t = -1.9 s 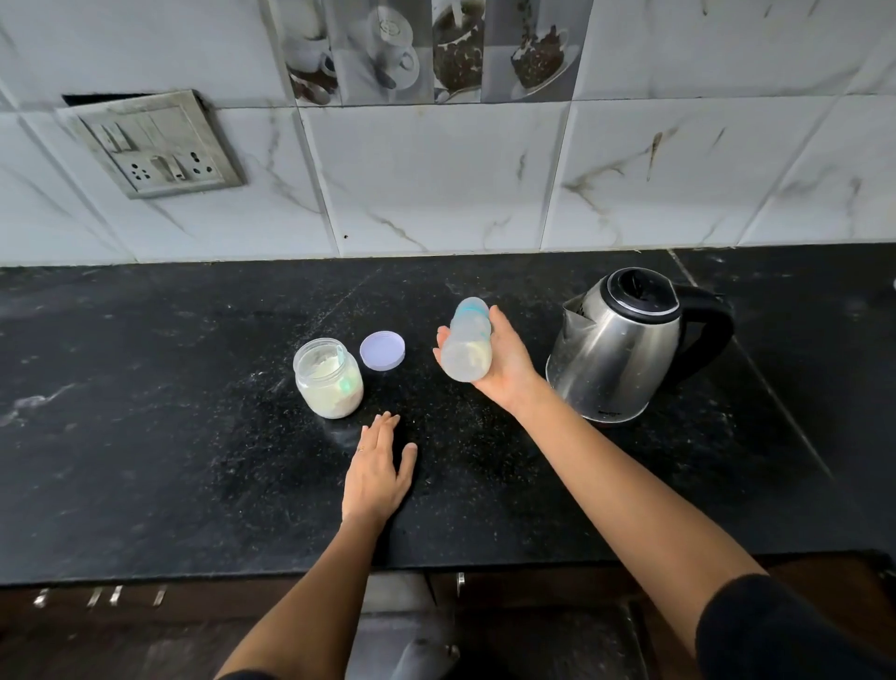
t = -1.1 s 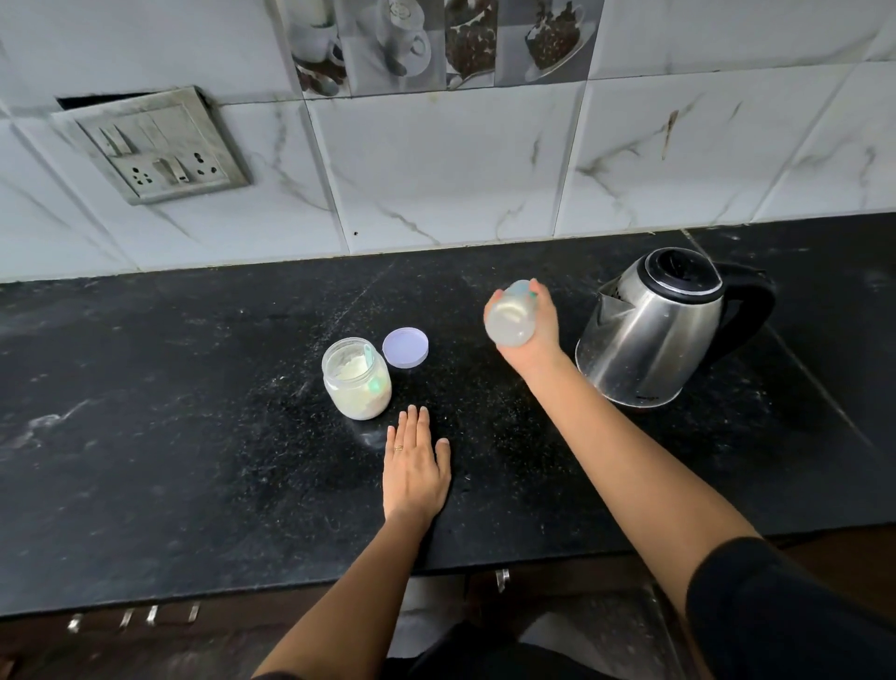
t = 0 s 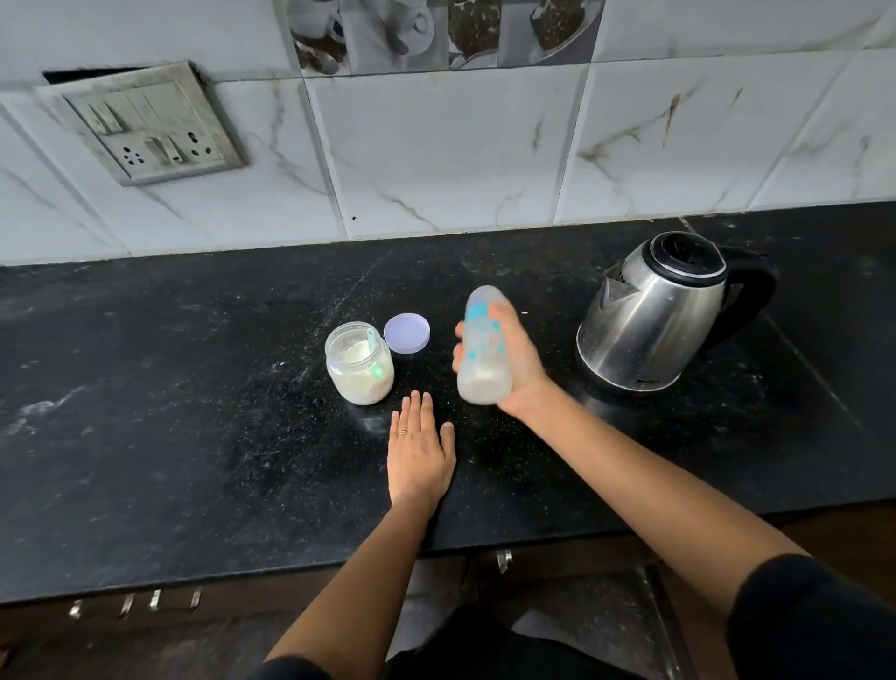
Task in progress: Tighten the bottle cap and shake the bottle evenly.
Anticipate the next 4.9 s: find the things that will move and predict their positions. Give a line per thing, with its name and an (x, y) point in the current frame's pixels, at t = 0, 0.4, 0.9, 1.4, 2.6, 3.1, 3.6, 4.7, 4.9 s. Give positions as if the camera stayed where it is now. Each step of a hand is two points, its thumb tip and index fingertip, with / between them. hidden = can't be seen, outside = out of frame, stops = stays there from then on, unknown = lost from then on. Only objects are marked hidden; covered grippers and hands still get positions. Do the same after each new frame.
baby bottle with blue collar: (484, 346) (479, 365) (489, 331) (478, 351) (486, 331) (503, 297) (487, 333) (496, 347) (487, 369)
right hand: (486, 305)/(470, 314) (470, 324)/(460, 325) (495, 291)/(478, 298) (472, 303)/(463, 285) (485, 281)/(466, 292) (509, 248)/(492, 258) (486, 282)/(470, 295) (500, 301)/(489, 320) (484, 322)/(472, 337)

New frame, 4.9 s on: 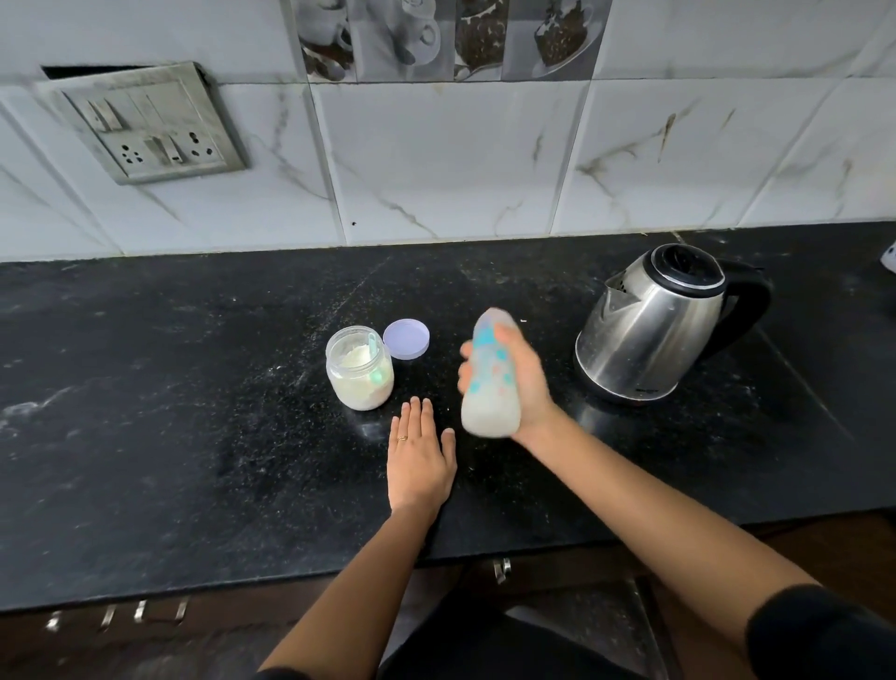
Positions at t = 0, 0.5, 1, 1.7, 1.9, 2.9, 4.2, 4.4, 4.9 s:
baby bottle with blue collar: (491, 376) (499, 338) (476, 364) (485, 353) (487, 350) (490, 345) (512, 309) (497, 335) (499, 324)
right hand: (489, 329)/(478, 343) (505, 284)/(483, 300) (470, 315)/(455, 316) (484, 307)/(472, 312) (488, 302)/(476, 313) (485, 298)/(477, 300) (513, 260)/(495, 274) (491, 284)/(474, 277) (500, 276)/(481, 291)

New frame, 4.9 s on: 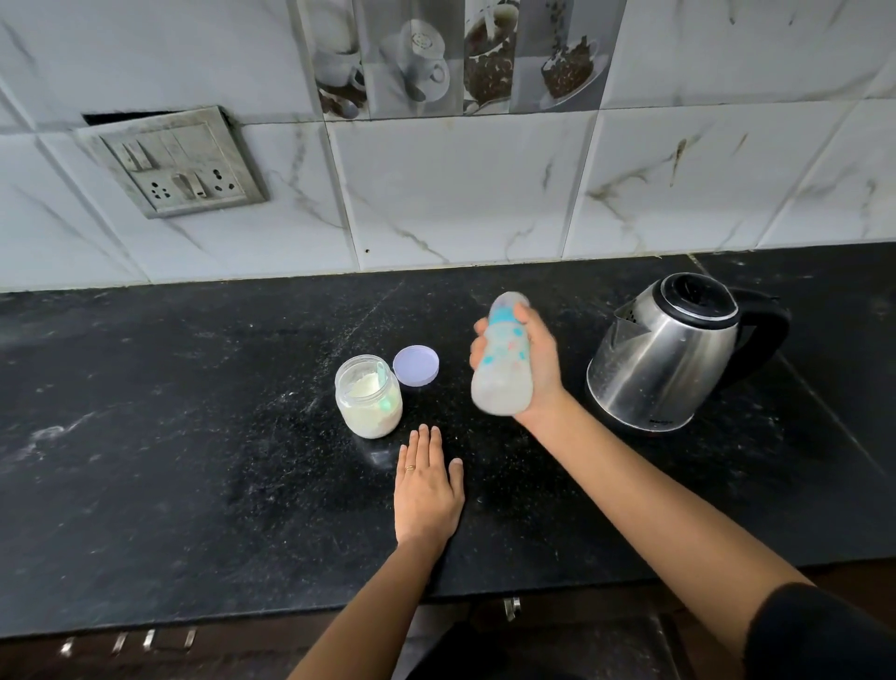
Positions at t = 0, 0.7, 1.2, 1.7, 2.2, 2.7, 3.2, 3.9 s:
baby bottle with blue collar: (504, 356) (470, 370) (482, 334) (486, 353) (491, 344) (495, 339) (490, 355) (513, 332)
right hand: (505, 308)/(487, 323) (460, 321)/(441, 331) (472, 284)/(458, 295) (469, 310)/(461, 298) (480, 300)/(462, 296) (488, 292)/(477, 295) (475, 310)/(467, 300) (512, 281)/(493, 296)

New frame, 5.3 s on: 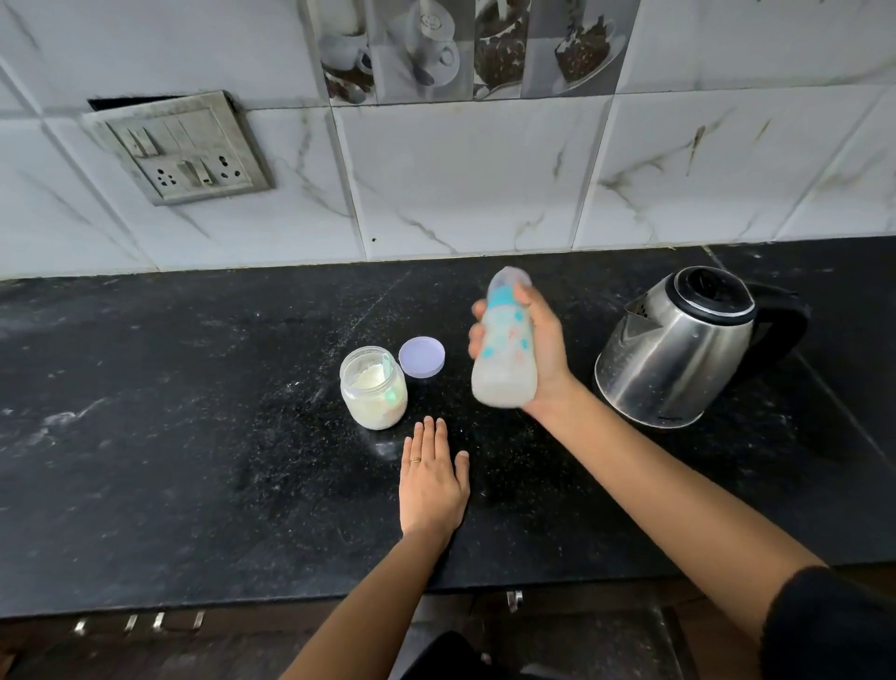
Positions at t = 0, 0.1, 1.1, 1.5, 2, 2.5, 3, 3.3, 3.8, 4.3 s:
baby bottle with blue collar: (505, 339) (494, 364) (491, 372) (502, 348) (498, 361) (512, 335) (498, 362) (519, 331) (491, 375) (515, 340)
right hand: (498, 286)/(479, 299) (478, 315)/(470, 302) (475, 322)/(467, 309) (495, 299)/(482, 302) (497, 307)/(476, 317) (523, 288)/(493, 296) (498, 314)/(470, 323) (529, 286)/(498, 295) (477, 328)/(455, 312) (520, 278)/(489, 275)

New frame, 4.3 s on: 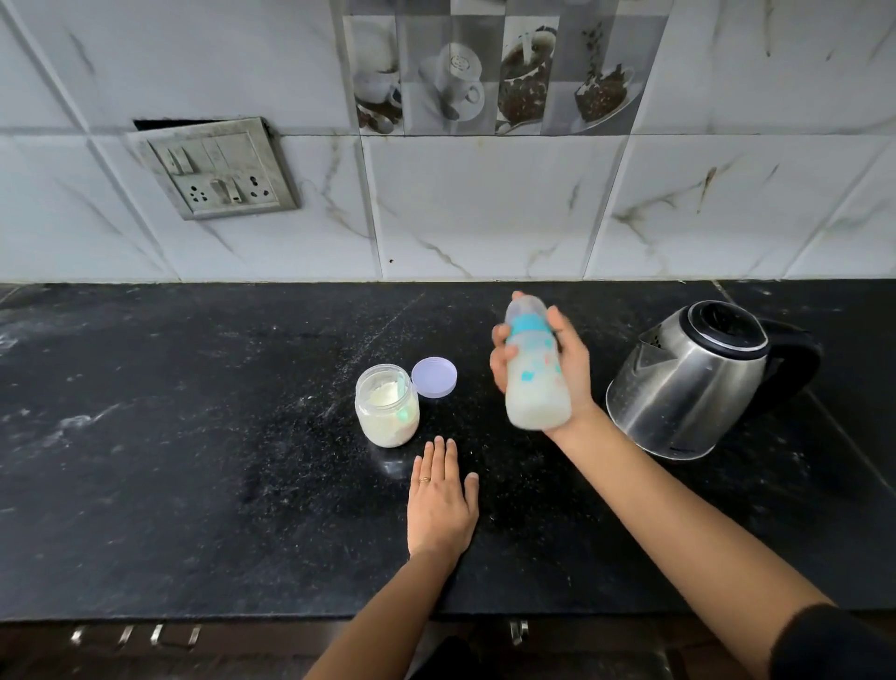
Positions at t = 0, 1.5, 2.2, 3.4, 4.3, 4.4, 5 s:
baby bottle with blue collar: (533, 365) (518, 370) (528, 375) (524, 398) (527, 356) (519, 382) (512, 372)
right hand: (540, 305)/(510, 301) (513, 317)/(485, 310) (530, 319)/(510, 312) (515, 345)/(494, 337) (535, 306)/(515, 319) (520, 323)/(500, 331) (512, 321)/(493, 324)

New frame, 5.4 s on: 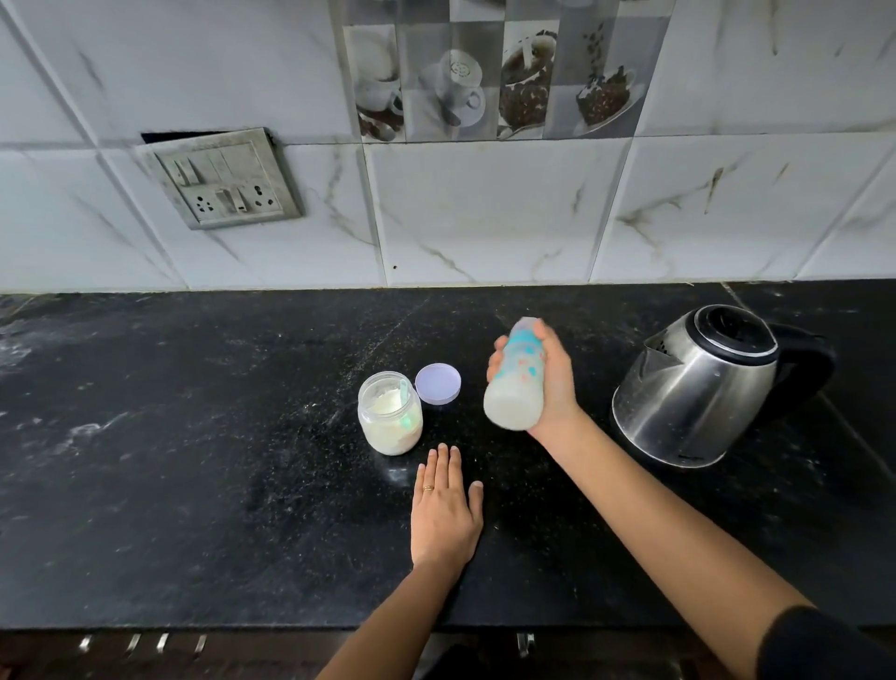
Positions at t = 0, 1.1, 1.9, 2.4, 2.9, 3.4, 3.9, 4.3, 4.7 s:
baby bottle with blue collar: (518, 376) (529, 371) (525, 389) (516, 400) (526, 372) (514, 401) (527, 365) (533, 370) (519, 389)
right hand: (522, 323)/(502, 334) (536, 319)/(514, 332) (526, 327)/(503, 340) (510, 344)/(484, 334) (532, 313)/(504, 330) (504, 344)/(485, 338) (531, 311)/(509, 328) (535, 316)/(517, 335) (521, 333)/(505, 347)

